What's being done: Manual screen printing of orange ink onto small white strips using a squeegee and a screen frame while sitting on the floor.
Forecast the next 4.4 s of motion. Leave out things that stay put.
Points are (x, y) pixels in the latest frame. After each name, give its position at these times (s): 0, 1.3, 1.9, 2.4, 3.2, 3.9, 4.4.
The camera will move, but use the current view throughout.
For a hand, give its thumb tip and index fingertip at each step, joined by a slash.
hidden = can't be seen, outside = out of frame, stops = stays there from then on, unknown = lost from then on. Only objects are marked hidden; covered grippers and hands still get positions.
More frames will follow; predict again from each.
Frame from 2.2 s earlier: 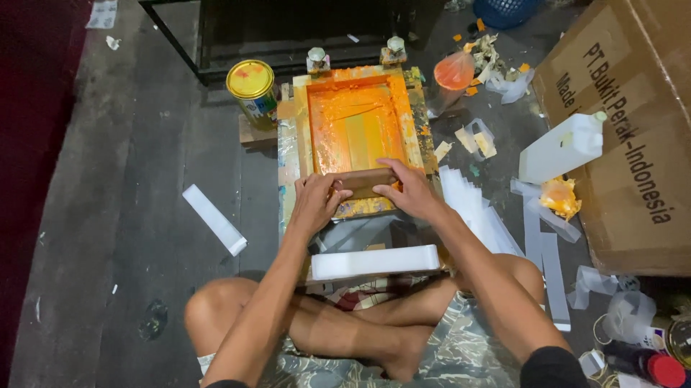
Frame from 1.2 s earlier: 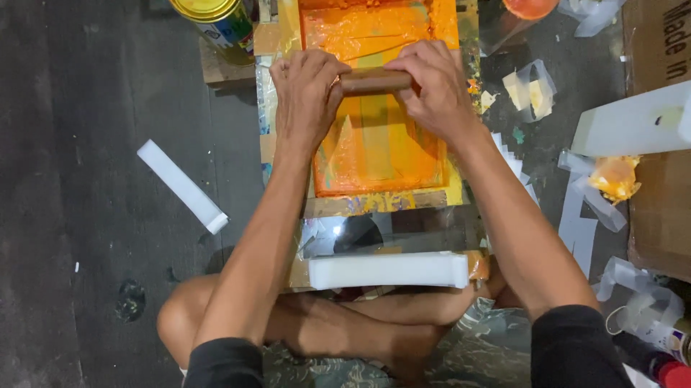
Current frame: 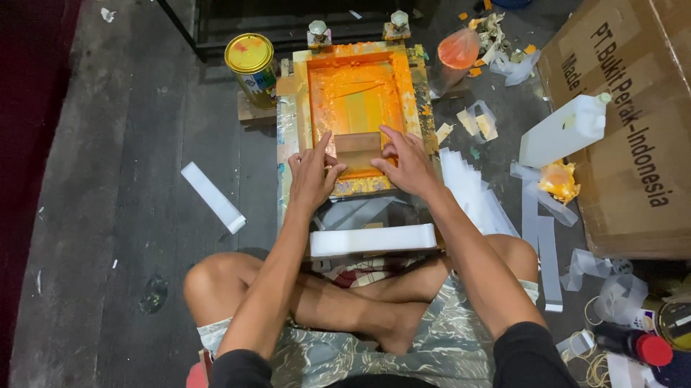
wooden squeegee: (357, 149) (357, 109) (362, 146) (361, 148) (360, 127) (362, 108) (362, 142)
left hand: (343, 167)/(330, 135) (335, 108)/(339, 103) (338, 150)/(342, 133) (344, 164)/(333, 134) (348, 148)/(334, 118) (339, 115)/(338, 100) (338, 150)/(340, 135)
right hand: (372, 162)/(380, 129) (379, 107)/(371, 98) (385, 146)/(377, 139) (379, 162)/(385, 132) (374, 145)/(383, 108) (380, 106)/(385, 98) (381, 143)/(381, 129)

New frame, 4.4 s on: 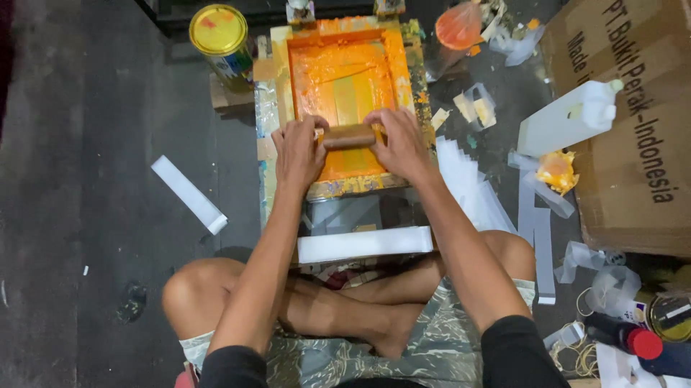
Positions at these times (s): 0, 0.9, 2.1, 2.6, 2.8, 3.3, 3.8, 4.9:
wooden squeegee: (349, 137) (351, 149) (345, 105) (353, 156) (354, 152) (407, 127) (391, 130) (391, 130)
wooden screen frame with orange ink: (345, 103) (345, 103) (345, 103) (345, 103) (345, 103) (345, 101) (349, 101) (350, 76)
left hand: (322, 145)/(324, 129) (331, 169)/(322, 138) (317, 111)/(323, 98) (328, 163)/(332, 152) (334, 167)/(332, 148) (315, 146)/(298, 125) (323, 170)/(290, 135) (303, 123)/(242, 81)
right hand: (369, 137)/(368, 123) (370, 165)/(374, 134) (366, 105)/(359, 93) (378, 158)/(369, 146) (368, 164)/(376, 146) (405, 146)/(426, 127) (408, 150)/(436, 127) (361, 194)/(362, 193)

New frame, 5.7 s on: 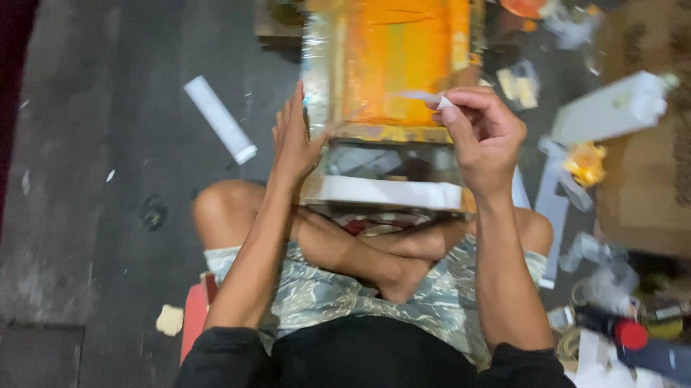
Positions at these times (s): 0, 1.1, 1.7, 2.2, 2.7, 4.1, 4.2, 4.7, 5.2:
thick stack of white strips: (389, 192) (389, 192) (389, 192) (389, 192) (385, 184) (396, 180) (398, 179) (409, 176) (396, 183)
translucent white strip: (423, 98) (226, 115) (217, 102) stops
left hand: (334, 132)/(299, 83) (227, 135)/(228, 138) (222, 111)/(213, 100) (351, 158)/(352, 151) (381, 202)/(396, 158) (352, 192)/(366, 163) (355, 193)/(369, 159) (389, 178)/(392, 152) (390, 180)/(391, 169)
right hand: (448, 109)/(451, 99) (255, 134)/(249, 127) (247, 103)/(242, 104) (353, 66)/(345, 70) (410, 193)/(402, 156) (430, 201)/(430, 163) (428, 203)/(432, 159) (435, 181)/(439, 166) (444, 176)/(446, 171)

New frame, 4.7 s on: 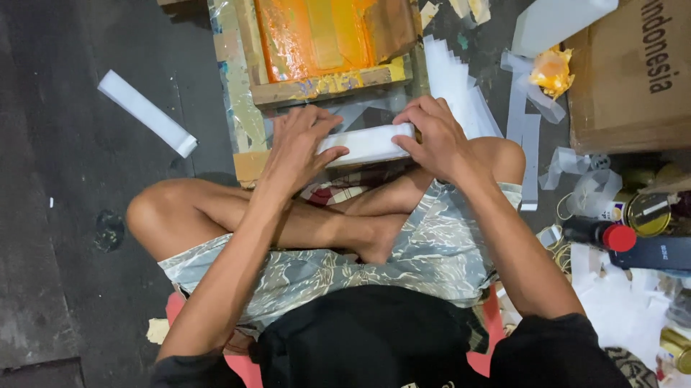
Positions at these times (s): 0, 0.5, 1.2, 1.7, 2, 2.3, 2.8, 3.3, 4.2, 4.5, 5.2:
thick stack of white strips: (365, 144) (353, 156) (340, 156) stops
translucent white strip: hidden (364, 146) (343, 123) (341, 127) (347, 121) (329, 128) (338, 124) (331, 124) (306, 123) (294, 102) (330, 93)
left hand: (346, 152)/(341, 124) (349, 153)/(347, 141) (299, 124)/(298, 122) (293, 132)/(293, 127) (333, 130)/(326, 95) (350, 118)/(358, 127) (315, 132)/(317, 128) (260, 146)/(265, 133) (244, 87)/(241, 74) (227, 81)/(225, 68) (255, 76)/(262, 74)
right hand: (397, 140)/(396, 123) (402, 133)/(403, 127) (394, 117)/(397, 93) (398, 117)/(397, 110) (392, 112)/(386, 104) (368, 117)/(362, 107) (392, 108)/(386, 99) (404, 105)/(399, 94) (319, 129)/(306, 96) (367, 132)/(358, 115) (411, 103)/(414, 95)

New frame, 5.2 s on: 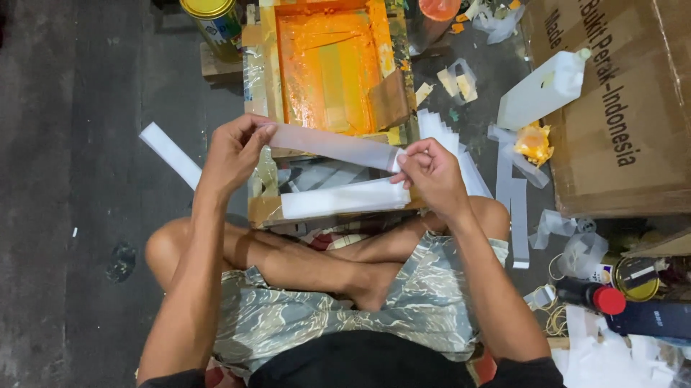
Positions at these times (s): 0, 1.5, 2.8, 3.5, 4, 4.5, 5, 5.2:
wooden screen frame with orange ink: (330, 71) (325, 80) (323, 12) (318, 20) (327, 52) (324, 74) stops
thick stack of white strips: (345, 198) (345, 198) (345, 198) (345, 198) (345, 198) (329, 198) (345, 198) (344, 195)
translucent white strip: (333, 145) (371, 172) (331, 114) (327, 109) (336, 139) hidden hidden hidden
left hand: (271, 127)/(277, 127) (284, 158)/(264, 134) (253, 57)/(240, 45) (243, 57)/(232, 45) (279, 125)/(264, 99) (316, 187)/(310, 155) (323, 217)/(330, 187) (317, 212)/(327, 185)
right hand: (401, 159)/(405, 153) (430, 182)/(424, 172) (337, 161)/(334, 151) (337, 157)/(333, 145) (356, 169)/(351, 161) (367, 192)/(360, 173) (370, 208)/(361, 180) (372, 206)/(361, 180)

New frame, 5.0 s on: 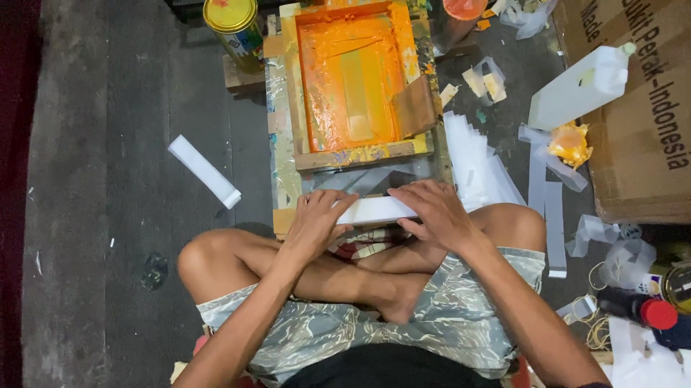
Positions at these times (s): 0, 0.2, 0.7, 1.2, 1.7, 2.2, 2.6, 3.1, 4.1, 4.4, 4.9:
wooden squeegee: (415, 107) (415, 107) (415, 107) (415, 107) (415, 107) (398, 100) (326, 24) (323, 87) (313, 79) (328, 16) (347, 87)
left hand: (350, 228)/(357, 198) (344, 223)/(354, 195) (341, 225)/(350, 199) (350, 224)/(353, 197) (335, 188)/(334, 171) (305, 103)/(288, 94) (308, 109)/(291, 95) (307, 108)/(289, 94) (306, 111)/(283, 95) (313, 107)/(290, 90) (309, 108)/(289, 93)
right hand: (399, 218)/(389, 190) (401, 216)/(388, 190) (400, 219)/(389, 188) (410, 197)/(398, 182) (425, 174)/(415, 162) (403, 120)/(422, 109) (351, 70)/(343, 55) (359, 127)/(349, 126) (358, 113)/(355, 92) (357, 67)/(359, 44) (365, 117)/(362, 104)

